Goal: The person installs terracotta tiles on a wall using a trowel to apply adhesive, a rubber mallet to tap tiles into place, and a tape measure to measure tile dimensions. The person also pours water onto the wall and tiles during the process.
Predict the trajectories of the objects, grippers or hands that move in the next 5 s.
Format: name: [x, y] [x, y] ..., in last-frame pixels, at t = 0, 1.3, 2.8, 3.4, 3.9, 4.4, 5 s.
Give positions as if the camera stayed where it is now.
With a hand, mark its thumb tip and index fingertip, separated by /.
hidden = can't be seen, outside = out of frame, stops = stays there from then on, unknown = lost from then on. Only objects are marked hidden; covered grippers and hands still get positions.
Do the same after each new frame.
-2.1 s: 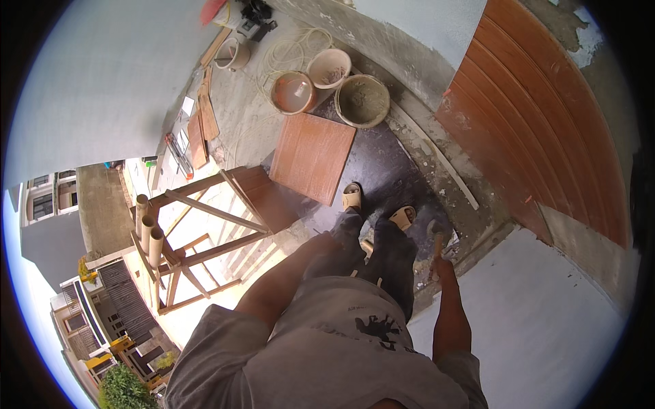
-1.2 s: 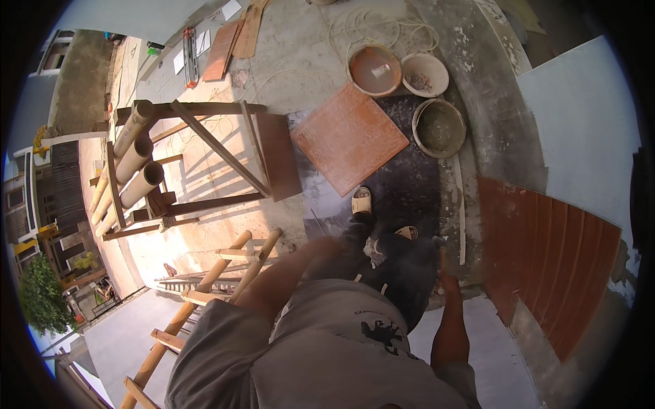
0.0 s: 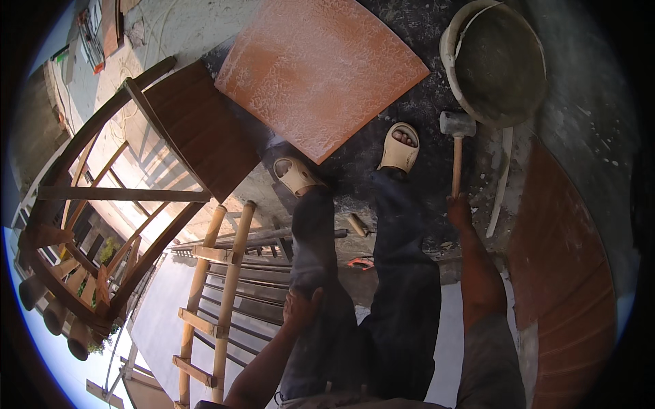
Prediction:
grooved rectangular terracotta tile: [203, 128] [203, 128] [207, 133] [179, 255] [271, 397] [430, 401] outside
left hand: [320, 291]/[290, 291] [309, 275]/[288, 273] [203, 143]/[203, 151] [172, 311]/[171, 298] [209, 389]/[203, 380] [413, 396]/[424, 391] [336, 314]/[324, 293]
right hand: [448, 195]/[455, 196] [395, 234]/[407, 214] [397, 260]/[411, 234] [200, 367]/[194, 361] outside outside outside

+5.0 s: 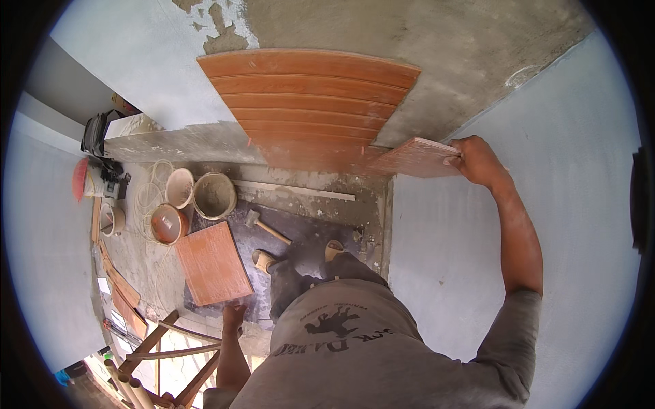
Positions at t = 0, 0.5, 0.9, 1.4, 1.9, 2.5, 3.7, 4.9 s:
grooved rectangular terracotta tile: [414, 160] [419, 146] [421, 140] [420, 134] [426, 132] [426, 130] [431, 120] [435, 118]
left hand: [246, 305]/[238, 303] [259, 320]/[253, 319] [260, 323]/[252, 322] [257, 323]/[249, 322] [255, 319]/[249, 319] [247, 302]/[237, 298] [242, 293]/[233, 291] [233, 276]/[222, 270]
right hand: [448, 163]/[452, 153] [447, 137]/[450, 129] [446, 131]/[448, 121] [445, 122]/[449, 114] [449, 121]/[452, 114] [444, 116]/[445, 104] [448, 95]/[451, 80] [436, 94]/[445, 74]

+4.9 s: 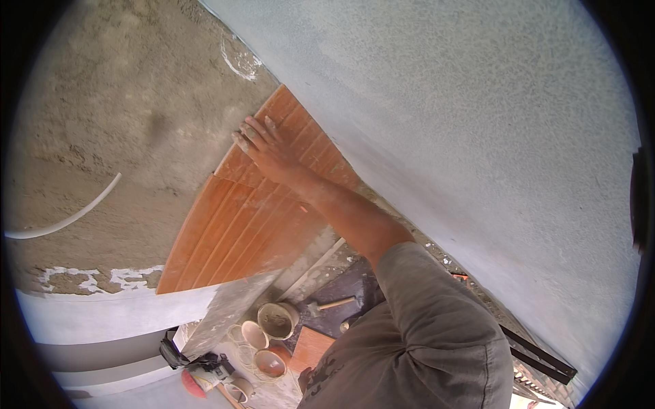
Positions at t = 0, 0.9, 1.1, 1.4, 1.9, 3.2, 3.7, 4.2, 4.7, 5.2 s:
grooved rectangular terracotta tile: [283, 153] [273, 168] [273, 167] [275, 167] [276, 165] [274, 165] [268, 167] [270, 164] [274, 156] [274, 159]
left hand: [319, 365]/[313, 366] [360, 372]/[354, 375] [369, 373]/[365, 375] [364, 369]/[362, 372] [354, 363]/[348, 366] [324, 339]/[316, 337] [219, 185]/[212, 177] [223, 176]/[219, 171] [218, 178]/[214, 171] [217, 177]/[215, 169]
right hand: [254, 149]/[235, 133] [259, 153]/[244, 129] [260, 150]/[246, 125] [260, 150]/[245, 123] [258, 152]/[244, 126] [258, 153]/[243, 136] stops

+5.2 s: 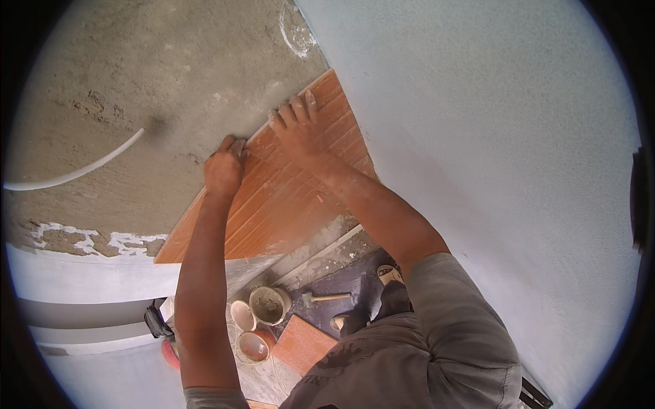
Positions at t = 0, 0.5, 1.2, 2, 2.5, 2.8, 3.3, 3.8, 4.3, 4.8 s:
grooved rectangular terracotta tile: [307, 143] [284, 176] [271, 180] [311, 180] [308, 200] [311, 214] [304, 223] [307, 323] [288, 333] [241, 365]
left hand: [243, 151]/[241, 143] [305, 261]/[295, 249] [356, 348]/[353, 346] [356, 336]/[364, 336] [360, 335]/[366, 338] [360, 342]/[368, 344] [323, 317]/[330, 318] [318, 370]/[322, 367] [334, 394]/[337, 395] [342, 391]/[349, 389]
right hand: [281, 129]/[276, 112] [285, 127]/[281, 112] [291, 122]/[285, 102] [296, 88]/[293, 67] [320, 103]/[320, 83] [333, 109]/[335, 94] [344, 125]/[346, 108] [352, 256]/[355, 239] [313, 283]/[308, 272] [255, 327]/[252, 320]

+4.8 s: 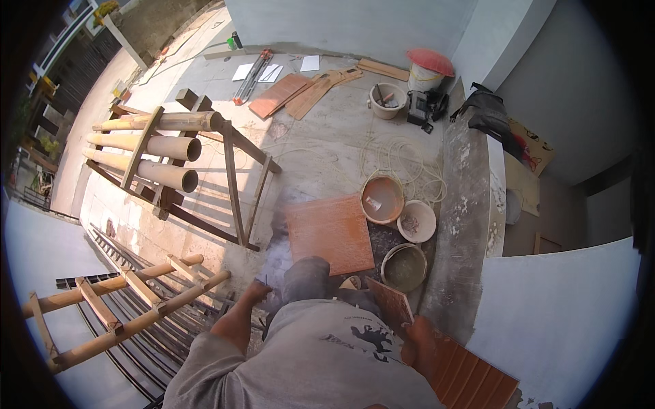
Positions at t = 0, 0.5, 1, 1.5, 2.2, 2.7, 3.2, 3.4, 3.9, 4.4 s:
grooved rectangular terracotta tile: [391, 307] [398, 218] [384, 110] [358, 70] [348, 71] [341, 90] stops
yellow and black tape measure: hidden hidden [378, 96] [378, 96] [378, 96] [378, 96] [378, 96] [382, 100] [333, 79] [307, 95]
left hand: [272, 289]/[269, 294] [287, 236]/[283, 241] [296, 123]/[295, 131] [286, 114]/[280, 126] [301, 107]/[284, 108] [299, 101]/[294, 98] [317, 89]/[318, 88] [314, 87]/[314, 85] [327, 79]/[328, 88] [316, 95]/[309, 100]
right hand: [404, 327]/[412, 324] [418, 230]/[426, 229] [398, 107]/[406, 111] [366, 64]/[369, 68] [345, 70]/[350, 75] [334, 95]/[333, 102] [350, 95]/[355, 96] [379, 100]/[387, 99] [333, 79]/[335, 81] [337, 100]/[338, 103]

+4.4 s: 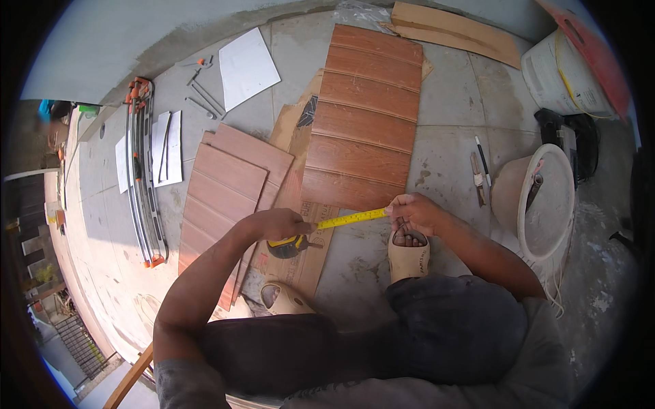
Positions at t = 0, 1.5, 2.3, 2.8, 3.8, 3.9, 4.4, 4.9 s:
yellow and black tape measure: [288, 242] [265, 207] [271, 76] [287, 37] [295, 52] [300, 81] [283, 246] [317, 203]
left hand: [316, 230]/[297, 235] [282, 200]/[264, 204] [297, 60]/[268, 77] [311, 33]/[284, 43] [318, 42]/[296, 56] [321, 65]/[301, 83] [264, 225]/[285, 233] [294, 195]/[317, 190]
right hand: [387, 214]/[390, 216] [402, 208]/[408, 212] [427, 108]/[432, 109] [425, 113]/[430, 116] [427, 111]/[433, 113] [428, 110]/[434, 112] [431, 144]/[438, 145] [416, 184]/[424, 177]

